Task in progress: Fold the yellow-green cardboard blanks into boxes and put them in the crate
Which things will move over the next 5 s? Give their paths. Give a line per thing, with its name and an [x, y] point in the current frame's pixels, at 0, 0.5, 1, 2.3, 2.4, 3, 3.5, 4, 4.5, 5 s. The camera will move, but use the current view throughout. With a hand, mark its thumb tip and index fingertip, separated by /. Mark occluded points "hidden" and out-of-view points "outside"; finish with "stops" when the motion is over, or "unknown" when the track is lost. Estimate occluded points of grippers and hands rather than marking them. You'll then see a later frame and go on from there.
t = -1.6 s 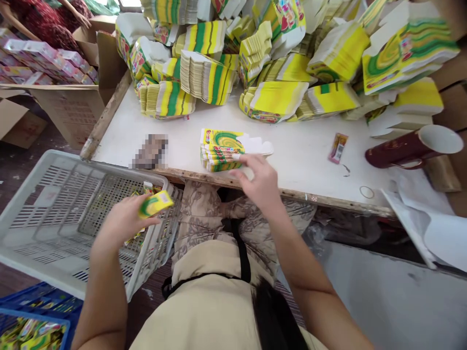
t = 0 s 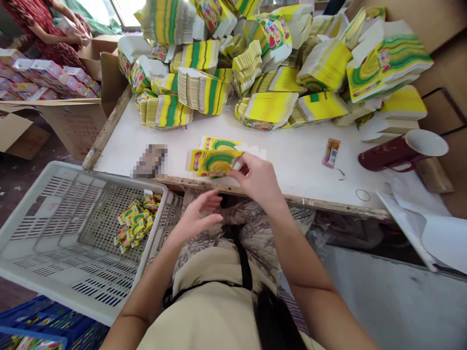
yellow-green cardboard box: [215, 162] [185, 193] [189, 192] [209, 209] [211, 209] [209, 207] [187, 214] hidden hidden hidden
yellow-green cardboard box: hidden [226, 149] [226, 149] [226, 149] [226, 149] [226, 149] [226, 149] [223, 144] [182, 197] [195, 200]
left hand: [221, 216]/[220, 194] [172, 189]/[185, 179] [172, 198]/[190, 183] [215, 223]/[213, 202] [215, 222]/[211, 198] [208, 219]/[208, 198] [187, 227]/[183, 205] [175, 220]/[171, 204] [170, 191]/[189, 188] [187, 200]/[190, 195]
right hand: [227, 170]/[233, 170] [203, 212]/[210, 207] [202, 210]/[204, 197] [210, 214]/[203, 197] [217, 209]/[206, 196] [220, 214]/[213, 211] [213, 204]/[214, 181] [231, 153]/[237, 153] [197, 218]/[204, 213] [216, 202]/[214, 206]

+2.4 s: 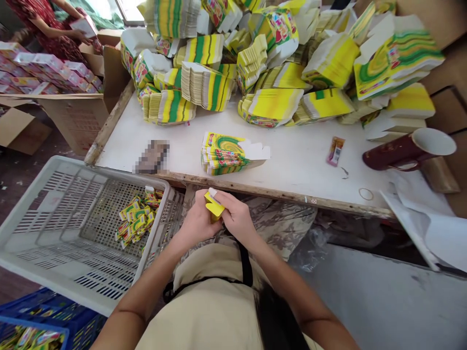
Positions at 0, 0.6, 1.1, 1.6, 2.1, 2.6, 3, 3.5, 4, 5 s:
yellow-green cardboard box: [214, 204] [212, 202] [189, 209] hidden hidden hidden hidden hidden hidden hidden
yellow-green cardboard box: [230, 145] [230, 145] [230, 145] [228, 139] [186, 191] [199, 195] [212, 197] [214, 194] [210, 199] [213, 201]
left hand: [218, 218]/[214, 194] [210, 215]/[210, 194] [189, 222]/[186, 200] [178, 215]/[174, 199] [174, 184]/[193, 183] [190, 194]/[193, 190] [214, 220]/[207, 193] [215, 209]/[206, 182] [216, 216]/[212, 190] [207, 214]/[210, 194]
right hand: [220, 204]/[209, 192] [222, 210]/[216, 206] [216, 199]/[218, 176] [235, 149]/[241, 149] [200, 213]/[207, 208] [219, 197]/[217, 201] [219, 206]/[215, 203] [213, 204]/[211, 197] [215, 205]/[208, 191] [218, 207]/[216, 190]

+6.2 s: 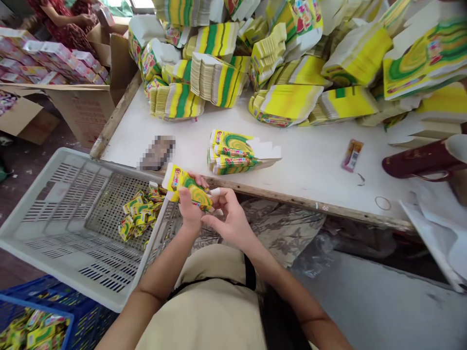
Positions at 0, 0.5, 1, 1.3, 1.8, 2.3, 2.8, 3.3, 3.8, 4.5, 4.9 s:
yellow-green cardboard box: [189, 189] [203, 195] [218, 196] [223, 201] [215, 203] [215, 204] [209, 203] [161, 200] hidden hidden hidden
yellow-green cardboard box: [237, 142] [237, 142] [237, 142] [237, 142] [237, 142] [237, 142] [237, 142] [237, 142] [235, 141] [186, 201] [209, 200]
left hand: [185, 190]/[201, 182] [208, 198]/[205, 198] [221, 224]/[215, 188] [223, 216]/[216, 187] [215, 214]/[210, 189] [214, 213]/[213, 195] [209, 211]/[209, 192] [168, 210]/[159, 192] [182, 217]/[179, 199] [172, 190]/[189, 189] [193, 213]/[202, 188]
right hand: [204, 214]/[212, 198] [216, 202]/[219, 206] [222, 208]/[221, 201] [226, 197]/[222, 181] [220, 211]/[208, 202] [223, 213]/[214, 208] [213, 210]/[208, 184] [235, 163]/[238, 150] [241, 150]/[248, 148] [203, 219]/[207, 208] [220, 209]/[222, 207]

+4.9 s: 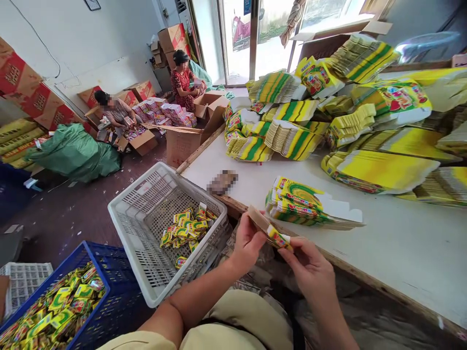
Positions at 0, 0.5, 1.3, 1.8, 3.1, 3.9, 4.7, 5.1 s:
yellow-green cardboard box: [270, 231] [277, 245] [275, 250] [268, 249] hidden hidden hidden hidden
yellow-green cardboard box: [303, 196] [303, 196] [303, 196] [303, 196] [307, 188] [271, 228] [290, 257] [277, 244]
left hand: [257, 235]/[264, 219] [276, 283]/[276, 226] [276, 276]/[281, 246] [267, 264]/[265, 237] [274, 255]/[274, 232] [264, 232]/[263, 218] [279, 272]/[287, 243] [267, 254]/[274, 228]
right hand: [277, 248]/[280, 247] [290, 257]/[276, 254] [275, 260]/[272, 234] [275, 263]/[263, 253] [315, 203]/[322, 194] [283, 244]/[283, 243] [288, 249]/[276, 228] [286, 250]/[278, 230]

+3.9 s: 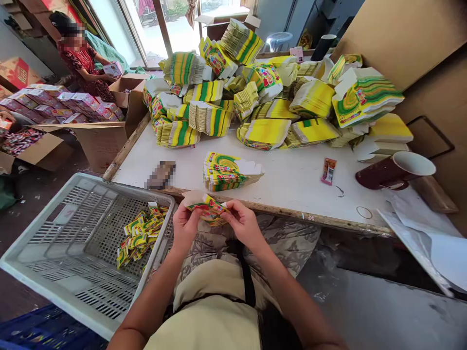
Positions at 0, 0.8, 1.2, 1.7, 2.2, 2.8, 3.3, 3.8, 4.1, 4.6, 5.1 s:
yellow-green cardboard box: [207, 206] [227, 222] [217, 216] [213, 218] [142, 222] hidden hidden hidden hidden hidden hidden
yellow-green cardboard box: [228, 162] [228, 162] [228, 162] [228, 162] [228, 162] [221, 164] [193, 202] [215, 215] [218, 210] [208, 219] [209, 218]
left hand: [199, 212]/[199, 199] [223, 238]/[222, 212] [213, 228]/[212, 203] [213, 231]/[212, 209] [150, 230]/[140, 212] [210, 228]/[207, 200] unknown
right hand: [218, 215]/[219, 214] [221, 217]/[213, 204] [223, 219]/[213, 204] [221, 228]/[214, 223] [231, 175]/[231, 160] [231, 179]/[232, 167] [201, 222]/[204, 210] [228, 214]/[222, 220] [221, 213]/[229, 191] [209, 230]/[206, 205] [217, 224]/[210, 213]

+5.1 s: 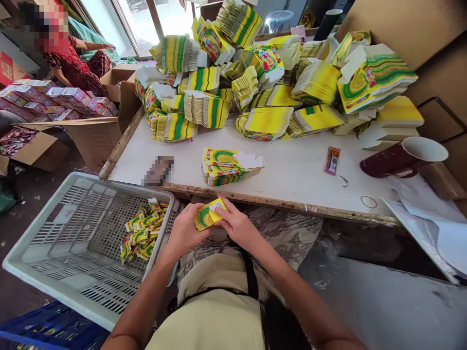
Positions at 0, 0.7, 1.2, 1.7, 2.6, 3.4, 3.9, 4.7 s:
yellow-green cardboard box: [209, 214] [142, 224] hidden hidden hidden hidden hidden hidden
yellow-green cardboard box: [225, 157] [225, 157] [214, 166] [192, 203] [220, 214] [213, 213] [211, 210] hidden
yellow-green cardboard box: hidden hidden hidden [227, 164] [227, 164] [227, 164] [227, 164] [210, 182]
left hand: [208, 225]/[206, 207] [150, 230]/[139, 215] [202, 227]/[198, 198] unknown
right hand: [218, 219]/[210, 209] [233, 176]/[235, 163] [227, 179]/[227, 169] [201, 221]/[205, 211] [216, 208]/[209, 197] [219, 224]/[210, 217] [213, 217]/[209, 196] [222, 191]/[221, 175]

